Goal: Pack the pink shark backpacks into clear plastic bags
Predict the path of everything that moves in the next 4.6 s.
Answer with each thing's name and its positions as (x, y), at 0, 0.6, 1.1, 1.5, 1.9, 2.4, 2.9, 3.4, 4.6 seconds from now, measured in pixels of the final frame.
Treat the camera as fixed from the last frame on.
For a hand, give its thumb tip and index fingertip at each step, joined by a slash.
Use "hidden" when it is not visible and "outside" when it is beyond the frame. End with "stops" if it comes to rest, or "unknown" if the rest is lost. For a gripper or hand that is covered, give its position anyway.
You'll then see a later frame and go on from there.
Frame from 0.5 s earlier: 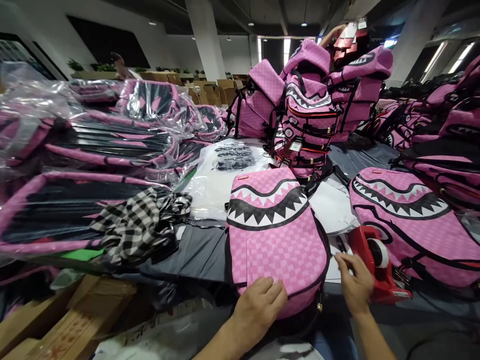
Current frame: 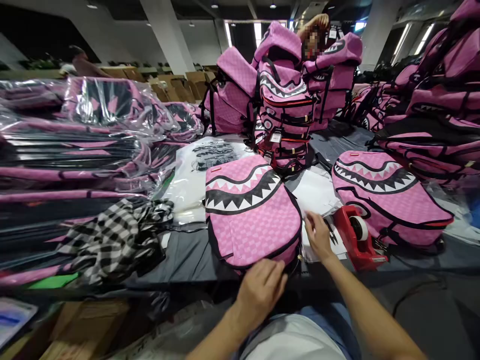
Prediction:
translucent white wrapping sheet: hidden hidden hidden hidden hidden (316, 233) (312, 238) (300, 267) (264, 294)
left hand: (282, 270)/(286, 260) (298, 252)/(296, 261) (294, 283)/(290, 282) (275, 276)/(272, 283) (277, 274)/(271, 293) (274, 284)/(270, 286) (292, 312)/(298, 302) (306, 283)/(314, 289) (268, 291)/(271, 290)
right hand: (305, 221)/(301, 216) (299, 255)/(297, 259) (269, 288)/(270, 276) (280, 277)/(280, 286) (295, 255)/(288, 255) (309, 258)/(308, 245) (317, 238)/(321, 244) (310, 292)/(302, 280) unknown

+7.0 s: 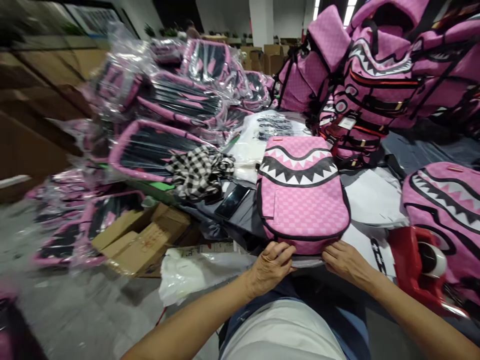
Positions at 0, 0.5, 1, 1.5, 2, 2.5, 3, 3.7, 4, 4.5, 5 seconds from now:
pink shark backpack: (302, 194) (302, 194) (307, 178) (307, 179) (303, 191) (299, 197) stops
translucent white wrapping sheet: (306, 262) (305, 261) (315, 219) (317, 218) (307, 247) (298, 260) (305, 263) (306, 266) (304, 266) (299, 267) (314, 264)
left hand: (296, 263)/(290, 262) (297, 270)/(285, 262) (296, 224)/(287, 214) (292, 222)/(295, 219) (284, 246)/(286, 247) (284, 266)/(284, 258) (295, 259)/(301, 259) (290, 270)/(289, 273) (287, 269)/(288, 273) (282, 275)/(284, 276) (309, 269)/(299, 276)
right hand: (324, 255)/(324, 262) (326, 253)/(323, 259) (340, 217)/(338, 213) (356, 212)/(341, 212) (334, 236)/(322, 240) (321, 253)/(314, 252) (313, 254)/(316, 260) (314, 252)/(311, 255) (311, 255)/(305, 251) (327, 268)/(321, 268) (329, 251)/(328, 259)

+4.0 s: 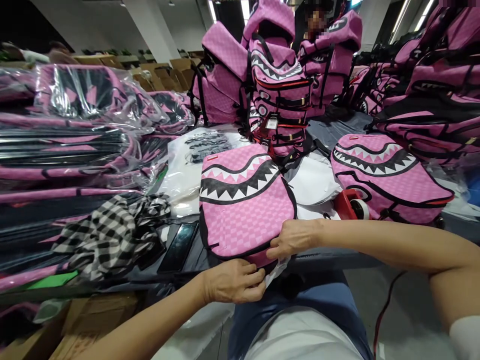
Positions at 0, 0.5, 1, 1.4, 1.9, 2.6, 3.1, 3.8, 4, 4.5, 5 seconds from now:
pink shark backpack: (246, 204) (249, 207) (248, 204) (251, 204) (254, 200) (253, 200) (248, 199) (251, 200) (253, 200) stops
translucent white wrapping sheet: (276, 270) (273, 274) (286, 262) (292, 253) (275, 264) (295, 253) (301, 246) (300, 246) (299, 249) (301, 248) (302, 245)
piece of clear tape: hidden hidden hidden hidden hidden hidden hidden (342, 252) (305, 268) (298, 263) (297, 258)
left hand: (261, 284)/(262, 287) (258, 293)/(261, 293) (283, 270)/(278, 281) (292, 264)/(282, 271) (251, 265)/(264, 263) (296, 262)/(291, 276) (291, 260)/(290, 265) (293, 265)/(288, 264) (301, 276)/(290, 266) (295, 261)/(297, 260) (294, 263)/(295, 252)
right hand: (278, 256)/(273, 255) (297, 259)/(294, 261) (293, 243)/(296, 250) (299, 232)/(303, 235) (283, 262)/(283, 256) (291, 260)/(280, 254) (387, 225)/(380, 232) (346, 252)/(344, 264) (307, 264)/(308, 272) (297, 262)/(296, 266) (298, 263)/(294, 265)

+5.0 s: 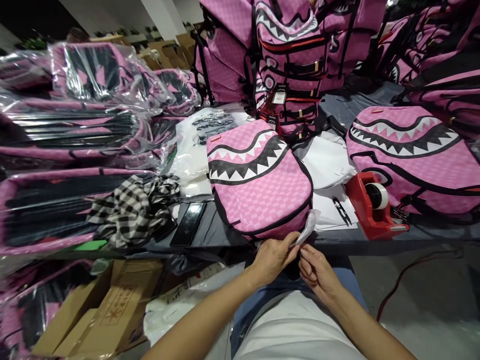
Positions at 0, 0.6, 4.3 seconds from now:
translucent white wrapping sheet: (306, 230) (306, 231) (208, 267)
translucent white wrapping sheet: (331, 208) (331, 208) (282, 268)
left hand: (296, 247)/(299, 236) (290, 265)/(302, 259) unknown
right hand: (300, 248)/(296, 249) (320, 244)/(311, 236) (290, 252)/(281, 251)

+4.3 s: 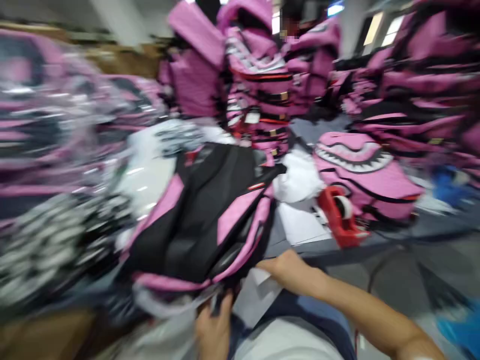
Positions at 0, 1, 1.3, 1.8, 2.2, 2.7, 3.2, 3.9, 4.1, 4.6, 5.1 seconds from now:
translucent white wrapping sheet: (257, 294) (257, 273) (246, 280) (219, 299) (214, 305) (198, 324) (204, 310) (204, 311) (207, 308) (206, 308) (214, 310)
right hand: (266, 274)/(256, 273) (265, 248)/(254, 250) (235, 264)/(253, 273) (228, 284)/(233, 279) (235, 275)/(229, 273) (208, 297)/(207, 295) (225, 308)/(219, 309) (223, 288)/(219, 293) (218, 303)/(217, 293) (221, 290)/(221, 295) (223, 286)/(226, 290)

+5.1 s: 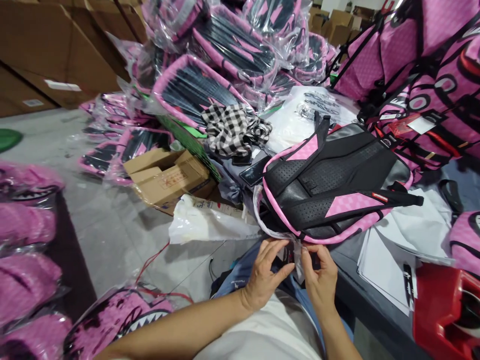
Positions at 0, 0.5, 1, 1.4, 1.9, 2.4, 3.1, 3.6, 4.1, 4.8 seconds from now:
left hand: (292, 259)/(292, 243) (295, 257)/(294, 250) (292, 243)/(293, 246) (301, 245)/(302, 239) (299, 243)/(300, 239) (293, 245)/(297, 248) (296, 247)/(294, 247) (297, 255)/(303, 255) (301, 245)/(308, 244) (305, 256)/(294, 252)
right hand: (304, 249)/(301, 253) (301, 255)/(302, 249) (306, 255)/(310, 245) (307, 252)/(307, 246) (303, 242)/(305, 245) (297, 257)/(296, 248) (300, 243)/(301, 250) (296, 253)/(297, 252) (305, 248)/(303, 253) (431, 332)/(421, 334)

